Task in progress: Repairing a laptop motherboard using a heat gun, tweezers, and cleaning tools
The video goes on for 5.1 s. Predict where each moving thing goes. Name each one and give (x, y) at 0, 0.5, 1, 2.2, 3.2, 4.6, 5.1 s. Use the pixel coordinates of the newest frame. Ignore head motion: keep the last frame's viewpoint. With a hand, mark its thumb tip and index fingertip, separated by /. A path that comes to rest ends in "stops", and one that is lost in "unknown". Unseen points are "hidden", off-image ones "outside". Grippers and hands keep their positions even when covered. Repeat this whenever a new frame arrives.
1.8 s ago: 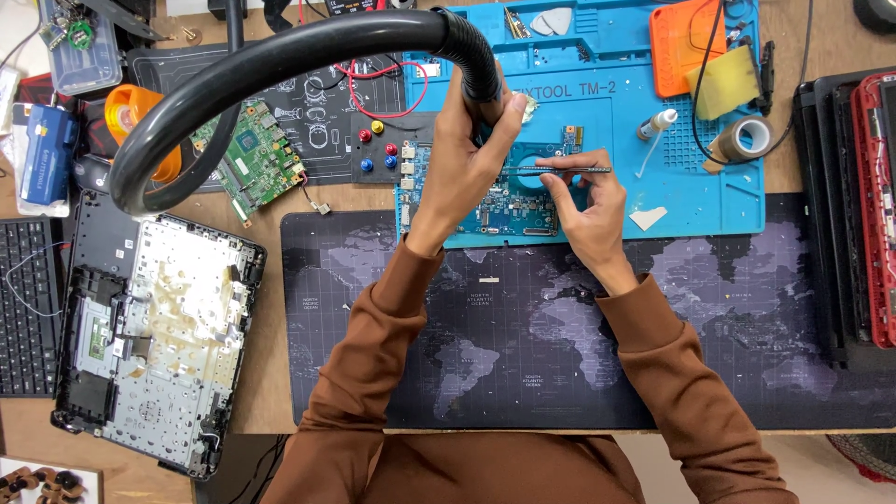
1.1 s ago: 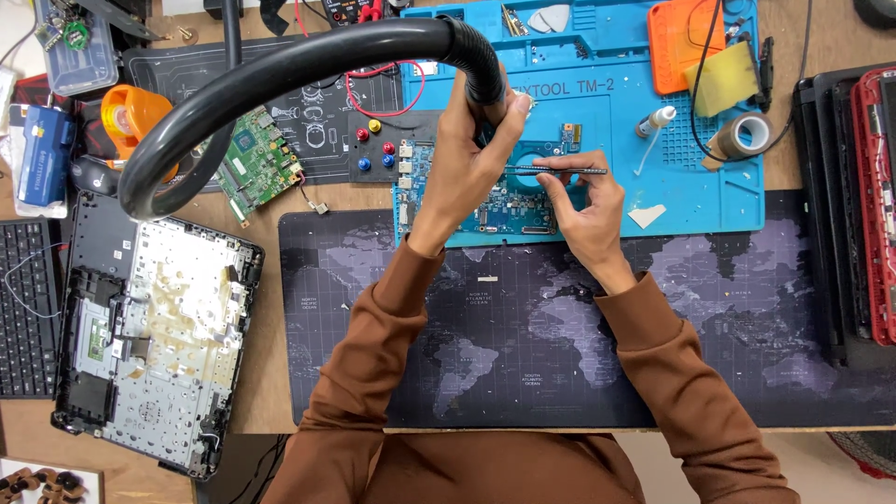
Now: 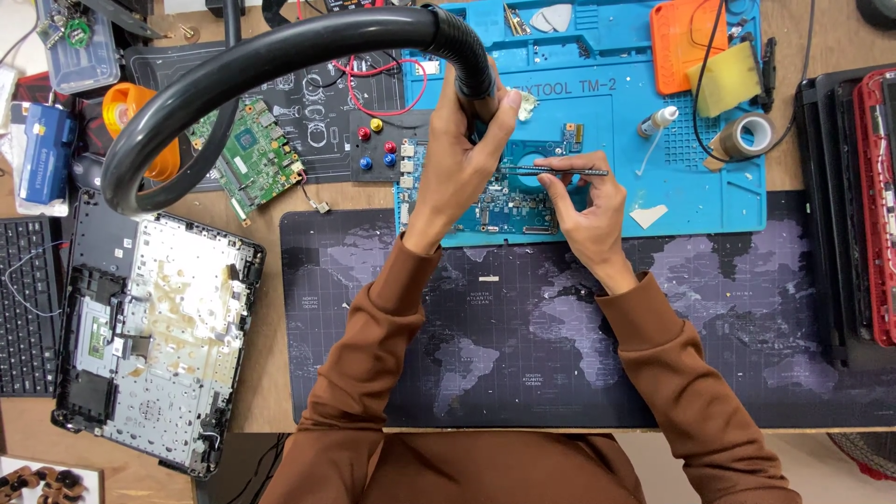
left hand: (518, 95)/(509, 80) (520, 96)/(512, 79) (517, 97)/(509, 78) (521, 99)/(512, 88) (522, 98)/(514, 82) (525, 107)/(513, 104) (521, 105)/(512, 100)

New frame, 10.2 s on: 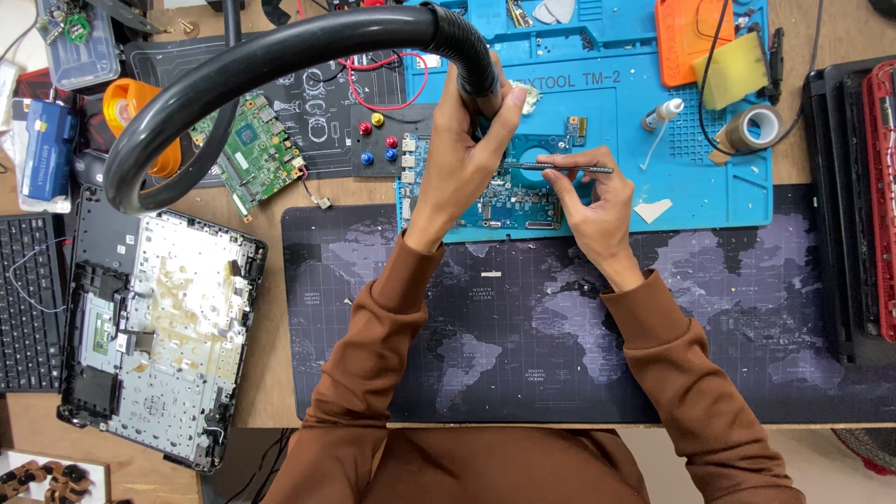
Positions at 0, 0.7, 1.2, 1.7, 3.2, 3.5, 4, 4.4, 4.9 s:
black heat gun with hose: (479, 77) (454, 80) (378, 72) (383, 63) (382, 63) (385, 66) (468, 78) stops
metal tweezers: (563, 168) (580, 152) (548, 33) (537, 32) (531, 33) (549, 44) (574, 166) (559, 172) (555, 171)
small chip: hidden hidden (468, 32) (468, 32) (462, 30) (472, 41) (520, 165) (508, 169) hidden
left hand: (523, 93)/(514, 84) (500, 94)/(490, 75) (423, 65)/(402, 61) (435, 64)/(418, 61) (435, 65)/(418, 61) (436, 67)/(421, 63) (515, 96)/(499, 105) (513, 93)/(501, 89) (511, 94)/(502, 90)
right hand: (545, 168)/(550, 163) (562, 154)/(568, 148) (533, 39)/(548, 27) (523, 40)/(535, 28) (519, 31)/(524, 25) (539, 41)/(546, 38) (561, 168)/(569, 164) (544, 173)/(551, 168) (541, 173)/(548, 167)

